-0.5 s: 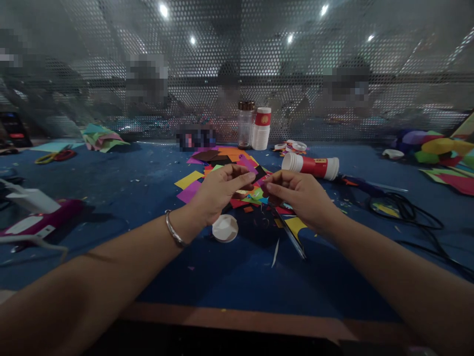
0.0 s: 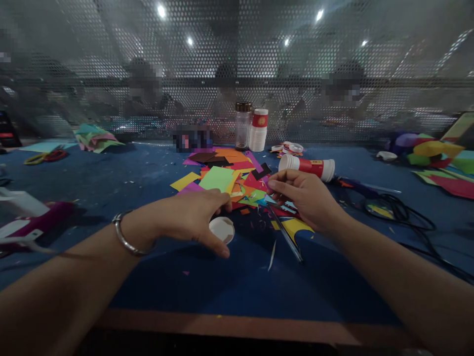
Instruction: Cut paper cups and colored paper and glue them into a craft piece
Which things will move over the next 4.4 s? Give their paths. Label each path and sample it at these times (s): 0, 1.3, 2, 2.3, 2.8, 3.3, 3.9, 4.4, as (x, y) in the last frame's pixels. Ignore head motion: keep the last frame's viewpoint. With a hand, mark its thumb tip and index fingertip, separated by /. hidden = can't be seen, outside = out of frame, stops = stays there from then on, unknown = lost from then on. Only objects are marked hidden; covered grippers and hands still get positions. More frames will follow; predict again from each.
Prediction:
white paper cup base: (221, 230) (239, 198) (244, 196) (248, 199) (248, 195) (249, 196) (246, 196) (249, 237)
purple paper strip with black buckle: (265, 181) (240, 199) (245, 197) (248, 200) (248, 196) (247, 198) (247, 197) (250, 240)
left hand: (231, 256)/(228, 219) (249, 212)/(234, 168) (252, 215)/(251, 186) (255, 218)/(254, 191) (253, 215)/(251, 184) (253, 218)/(252, 183) (251, 214)/(251, 188) (245, 258)/(258, 230)
right hand: (265, 183)/(269, 186) (256, 203)/(254, 201) (267, 186)/(266, 188) (277, 179)/(275, 180) (260, 199)/(273, 210) (259, 201)/(275, 211) (264, 190)/(278, 204) (303, 163)/(308, 175)

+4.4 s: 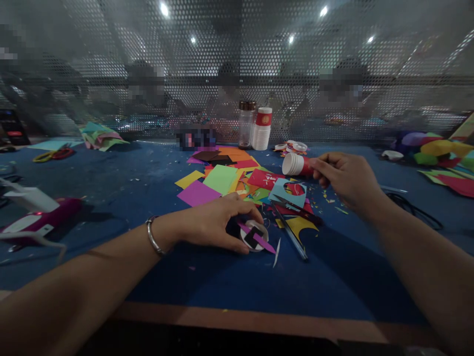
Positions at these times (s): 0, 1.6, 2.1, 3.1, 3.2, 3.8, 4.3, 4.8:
short stack of red and white paper cups: (295, 165) (296, 167) (296, 162) (311, 164) (316, 167) (322, 164) (318, 160) (300, 163)
short stack of red and white paper cups: (315, 169) (315, 169) (315, 169) (315, 169) (337, 172) (332, 165) (325, 161) (313, 167)
blue hot glue gun: (359, 184) (359, 184) (361, 181) (364, 174) (365, 172) (353, 170) (350, 170) (339, 176)
left hand: (251, 255)/(264, 228) (286, 159)/(292, 154) (293, 154)/(289, 142) (304, 174)/(306, 151) (307, 178)/(311, 154) (316, 179)/(323, 159) (310, 169)/(324, 151) (302, 162)/(318, 146)
right hand: (308, 162)/(314, 174) (350, 179)/(360, 184) unknown

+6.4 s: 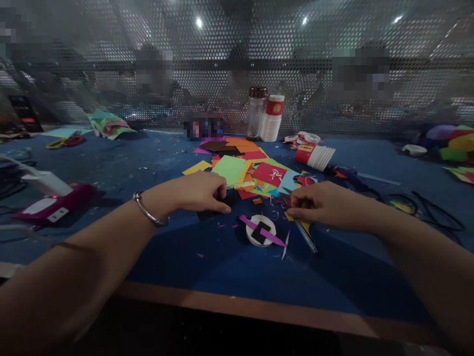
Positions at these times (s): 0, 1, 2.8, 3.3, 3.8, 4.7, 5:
purple paper sheet: hidden (212, 184) (259, 182) stops
left hand: (229, 210)/(220, 200) (207, 180)/(201, 177) unknown
right hand: (286, 212)/(300, 218) (294, 191)/(301, 197) (296, 190)/(303, 196) (294, 191)/(303, 197) (293, 190)/(301, 197) (297, 187)/(302, 194) (302, 182)/(306, 189)

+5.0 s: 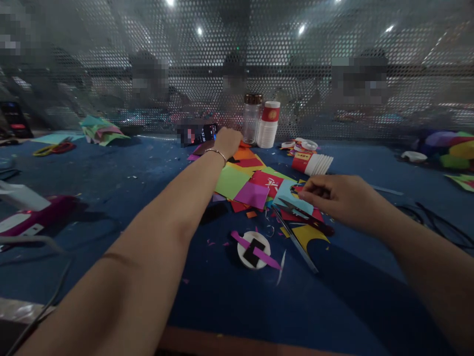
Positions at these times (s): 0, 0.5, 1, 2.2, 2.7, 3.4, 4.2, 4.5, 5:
purple paper strip with black buckle: (255, 251) (255, 251) (255, 251) (255, 251) (255, 251) (255, 251) (255, 251) (255, 251) (272, 261)
orange paper sheet: (243, 152) (245, 152) (246, 152) (289, 183) (272, 213) (262, 255) (269, 246) (268, 246) (265, 239)
left hand: (243, 149)/(242, 140) (239, 160)/(238, 153) (244, 156)/(243, 150) (277, 192)/(273, 167) (238, 234)/(248, 182) (246, 280)/(279, 227) (249, 268)/(248, 276) (246, 263)/(247, 269) (250, 267)/(248, 268)
right hand: (299, 194)/(304, 202) (303, 190)/(308, 200) (302, 190)/(310, 199) (294, 177)/(295, 179) (274, 203)/(284, 206) (266, 238)/(269, 235) (272, 221)/(273, 224) (274, 218)/(274, 221) (275, 213)/(275, 215)

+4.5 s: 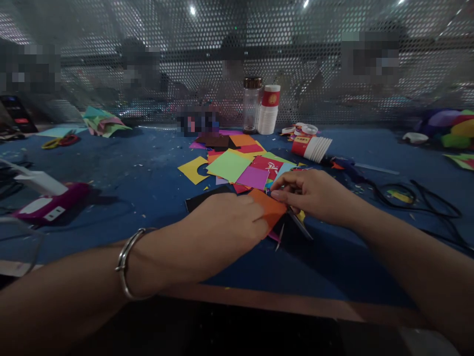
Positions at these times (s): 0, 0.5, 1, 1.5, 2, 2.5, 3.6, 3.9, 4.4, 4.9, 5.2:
white paper cup base: hidden hidden (248, 197) (255, 196) (257, 189) (258, 192) (259, 185) (246, 181) (244, 184) stops
purple paper strip with black buckle: (273, 236) (271, 232) (262, 226) (254, 220) (243, 212) (247, 214) (242, 209) (228, 199) (226, 198) stops
orange paper sheet: (267, 211) (265, 205) (245, 182) (243, 185) (246, 199) (250, 198) (256, 195) (247, 190) (244, 192) stops
left hand: (248, 232)/(249, 237) (251, 235)/(250, 237) (238, 200)/(234, 200) (242, 198)/(237, 194) (249, 172)/(249, 178) (263, 200)/(260, 196) (259, 198)/(261, 187) (250, 194)/(250, 183) (245, 195)/(246, 183) (250, 198)/(248, 185) (247, 195)/(249, 183)
right hand: (273, 195)/(273, 198) (274, 190)/(274, 192) (278, 183)/(272, 176) (271, 196)/(265, 193) (262, 197)/(276, 199) (263, 200)/(276, 200) (264, 195)/(281, 198) (284, 178)/(290, 184) (298, 199)/(302, 197) (298, 184)/(306, 188) (283, 190)/(296, 193)

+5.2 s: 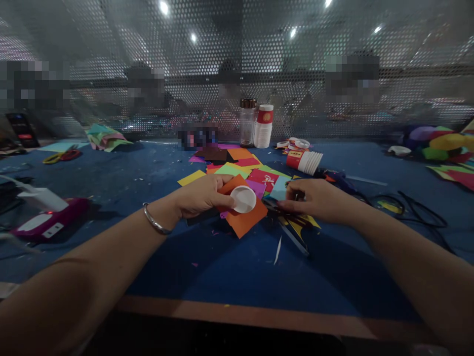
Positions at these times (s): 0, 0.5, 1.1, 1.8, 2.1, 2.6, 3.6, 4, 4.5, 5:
white paper cup base: (243, 199) (241, 200) (251, 213) (257, 216) (263, 208) (269, 192) (261, 192) (264, 198) (262, 196) (259, 194)
purple paper strip with black buckle: (224, 214) (222, 214) (228, 226) (233, 229) (235, 216) (236, 208) (236, 194) (240, 199) (239, 198) hidden
orange paper sheet: (242, 207) (241, 207) (249, 223) (254, 225) (257, 218) (257, 198) (252, 199) (255, 206) stops
small red and black scissors: (290, 208) (285, 204) (277, 189) (274, 192) (284, 185) (296, 173) (299, 171) (291, 179) (283, 189) (276, 194)
left hand: (244, 209)/(246, 196) (241, 209)/(244, 198) (247, 222)/(255, 204) (253, 222)/(260, 205) (255, 206)/(260, 193) (259, 186)/(268, 180) (264, 198)/(263, 185) (269, 203)/(266, 193) (261, 202)/(263, 195) (256, 193)/(263, 189)
right hand: (278, 203)/(291, 205) (283, 209)/(288, 211) (260, 198)/(267, 188) (254, 209)/(266, 210) (262, 194)/(274, 199) (276, 178)/(283, 187) (273, 180)/(277, 180) (272, 189)/(288, 197) (265, 201)/(264, 182) (260, 207)/(258, 184)

